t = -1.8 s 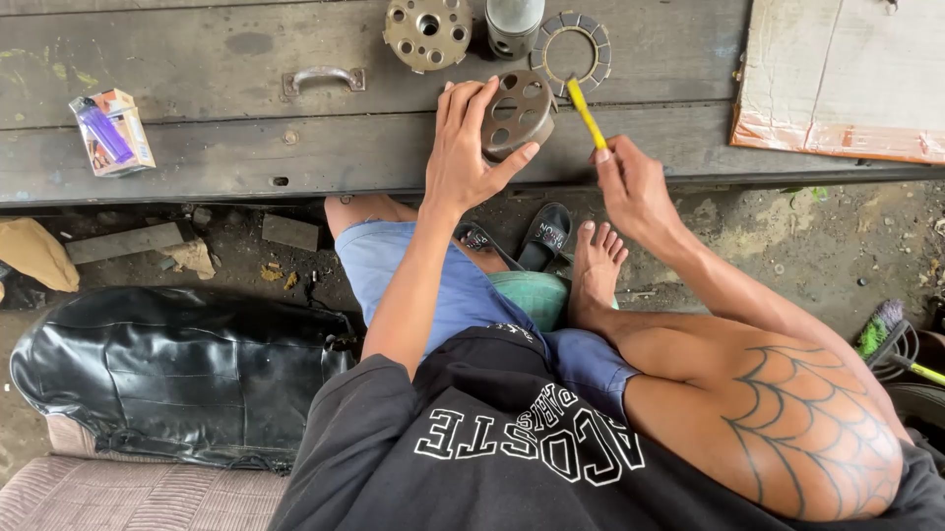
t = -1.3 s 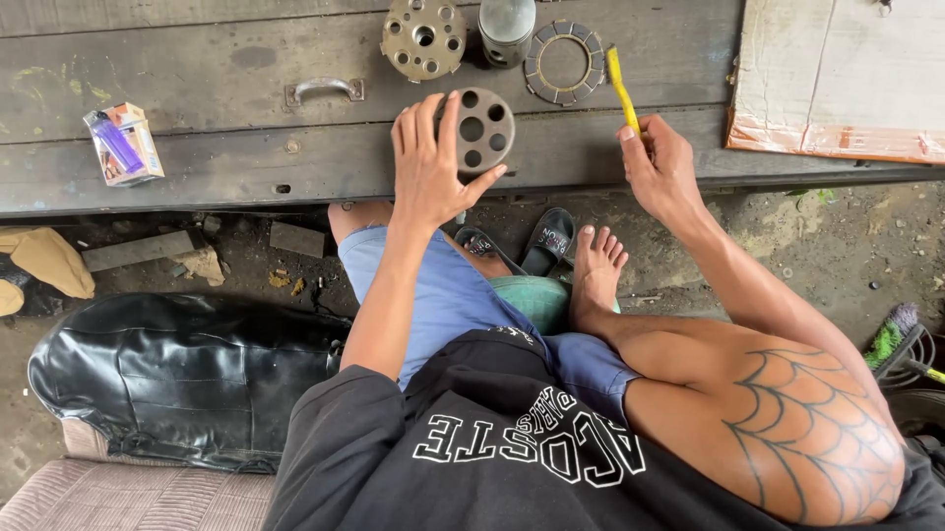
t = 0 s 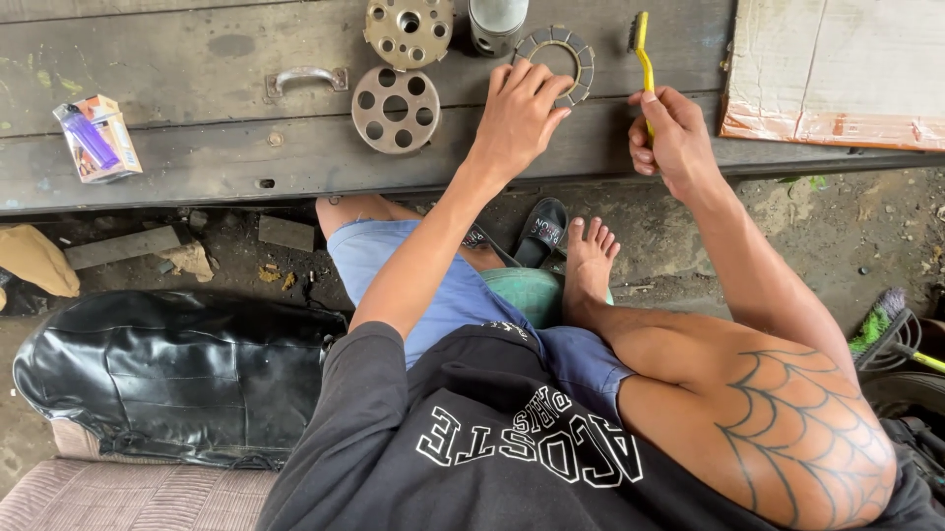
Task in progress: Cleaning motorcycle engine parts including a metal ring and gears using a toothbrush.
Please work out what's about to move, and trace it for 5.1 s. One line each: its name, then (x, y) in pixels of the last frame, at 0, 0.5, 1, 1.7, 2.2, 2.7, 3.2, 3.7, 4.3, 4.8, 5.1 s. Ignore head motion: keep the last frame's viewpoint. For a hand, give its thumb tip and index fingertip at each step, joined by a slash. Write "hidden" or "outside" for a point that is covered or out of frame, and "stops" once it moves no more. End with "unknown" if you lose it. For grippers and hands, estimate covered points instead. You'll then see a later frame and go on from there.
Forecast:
segmented metal clutch ring: (554, 65) (561, 109) (538, 130) (530, 127) (535, 126) stops
yellow toothbrush: (648, 83) (605, 89) (580, 104) (565, 125) (551, 123) (557, 134) (551, 131) (548, 128) (561, 127) (550, 114) (598, 110)
left hand: (567, 110)/(568, 86) (578, 156)/(577, 133) (525, 112)/(522, 97) (541, 151)/(507, 108) (540, 151)/(510, 111) (542, 150)/(505, 107) (539, 154)/(504, 112) (541, 154)/(506, 112) (542, 151)/(500, 115) (542, 152)/(500, 119) (535, 152)/(508, 119)
right hand: (646, 92)/(633, 108) (592, 115)/(593, 134) (575, 127)/(584, 150) (585, 152)/(570, 120) (576, 159)/(555, 115) (580, 166)/(559, 132) (576, 163)/(555, 133) (574, 161)/(553, 124) (589, 156)/(564, 128) (570, 144)/(551, 111) (604, 135)/(607, 89)

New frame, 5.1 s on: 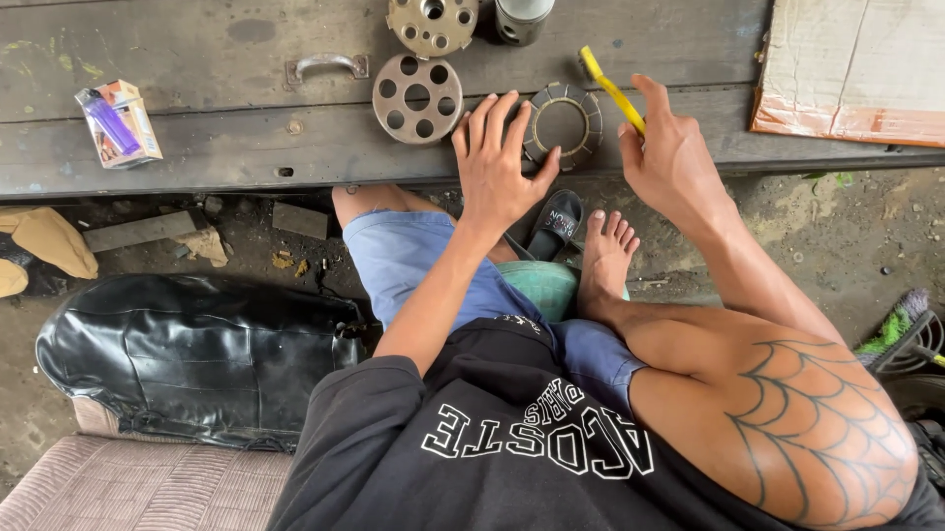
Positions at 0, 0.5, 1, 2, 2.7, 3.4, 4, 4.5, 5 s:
yellow toothbrush: (623, 102) (589, 147) (596, 153) (591, 151) (574, 139) (579, 123) (568, 125) (585, 131) (567, 129)
left hand: (556, 145)/(529, 110) (567, 167)/(524, 104) stops
right hand: (628, 128)/(634, 80) (612, 166)/(577, 137) (611, 162)/(591, 150) (607, 155)/(589, 148) (587, 156)/(570, 139) (595, 137)/(574, 121) (584, 138)/(564, 124) (609, 141)/(583, 123) (579, 144)/(564, 125)

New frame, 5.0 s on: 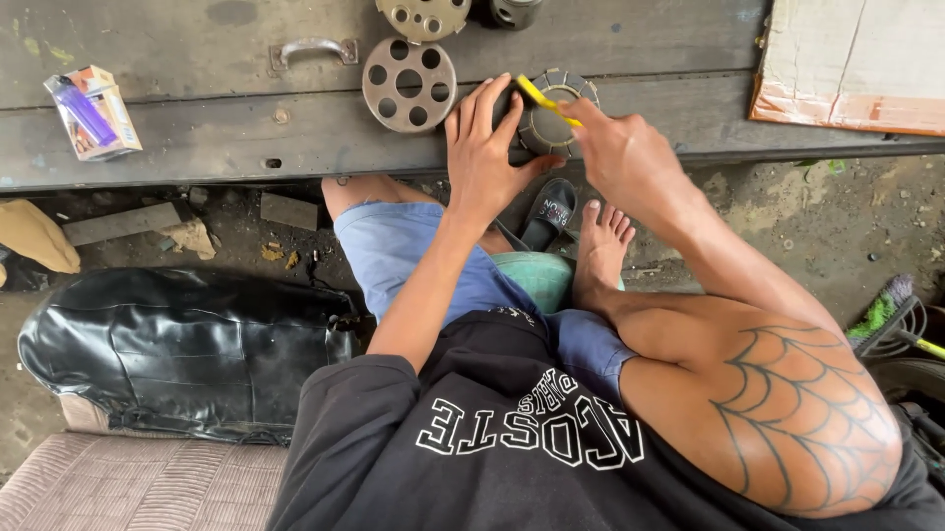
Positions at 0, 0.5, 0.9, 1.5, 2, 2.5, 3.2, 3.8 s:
right hand: (580, 132)/(564, 112) (575, 128)/(560, 107) (584, 128)/(568, 108) (597, 128)/(576, 108) (590, 137)/(577, 114) (570, 127)/(556, 106) (569, 132)/(554, 108) (605, 123)/(583, 104)

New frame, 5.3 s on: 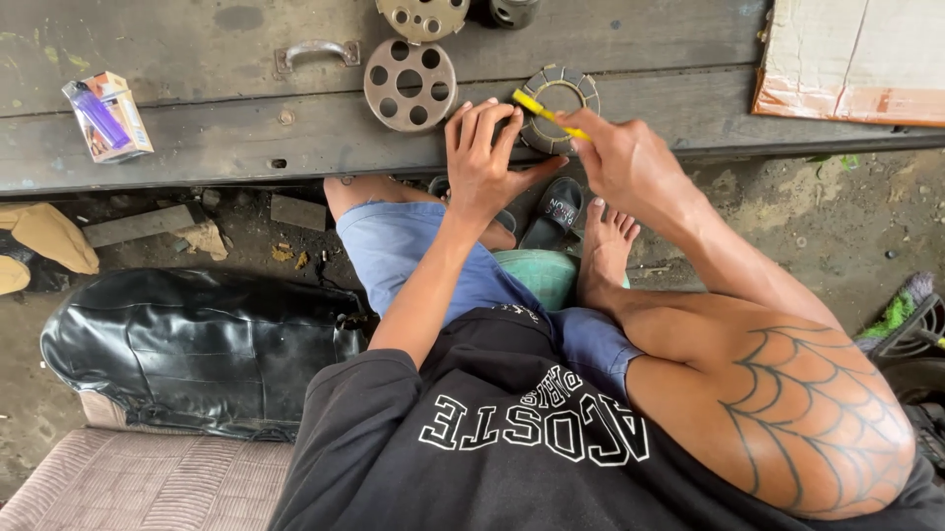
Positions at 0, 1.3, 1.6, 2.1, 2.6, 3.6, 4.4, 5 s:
yellow toothbrush: (567, 128) (565, 126) (559, 127) (573, 128) (592, 88) (606, 73) (619, 67) (595, 100)
left hand: (567, 156)/(519, 119) (564, 152)/(516, 119) (564, 153)/(515, 120) (561, 151)/(513, 82) (545, 120)/(535, 112) (559, 141)/(521, 84) (555, 139)/(523, 79) (558, 150)/(524, 81)
right hand: (584, 140)/(561, 121) (578, 138)/(557, 118) (575, 138)/(556, 120) (579, 134)/(561, 120) (591, 79)/(574, 79) (640, 15)/(625, 42) (660, 29)/(632, 46) (635, 44)/(622, 59)

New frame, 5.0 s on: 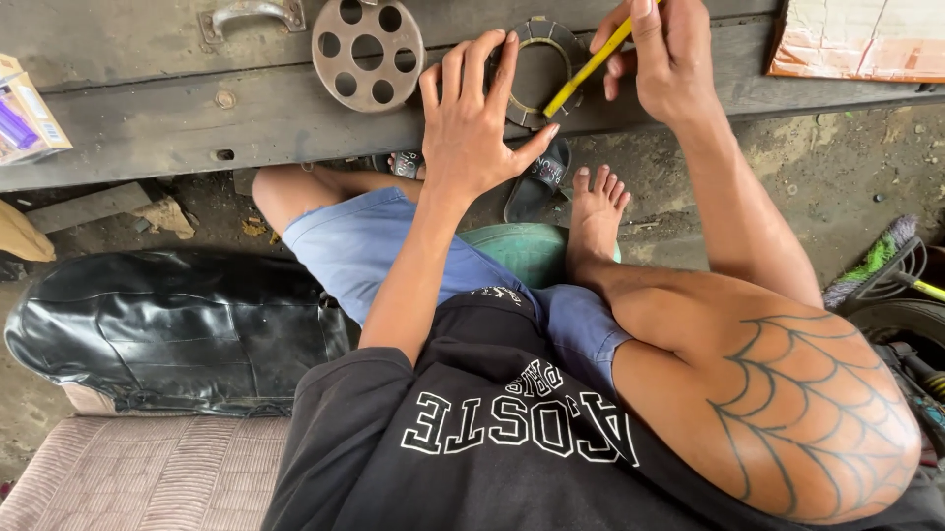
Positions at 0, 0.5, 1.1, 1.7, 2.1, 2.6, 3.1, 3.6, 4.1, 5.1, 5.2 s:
yellow toothbrush: (598, 59) (620, 63) (613, 84) (623, 54) (649, 52) (649, 38) (647, 67) (649, 63) (646, 59) (640, 57) (639, 55)
right hand: outside/(630, 6) (676, 7)/(647, 10) (679, 21)/(653, 17) (672, 6)/(645, 28) (670, 22)/(661, 32) (687, 2)/(662, 15) (686, 25)/(665, 36) (677, 30)/(669, 32) (679, 27)/(669, 21) stops

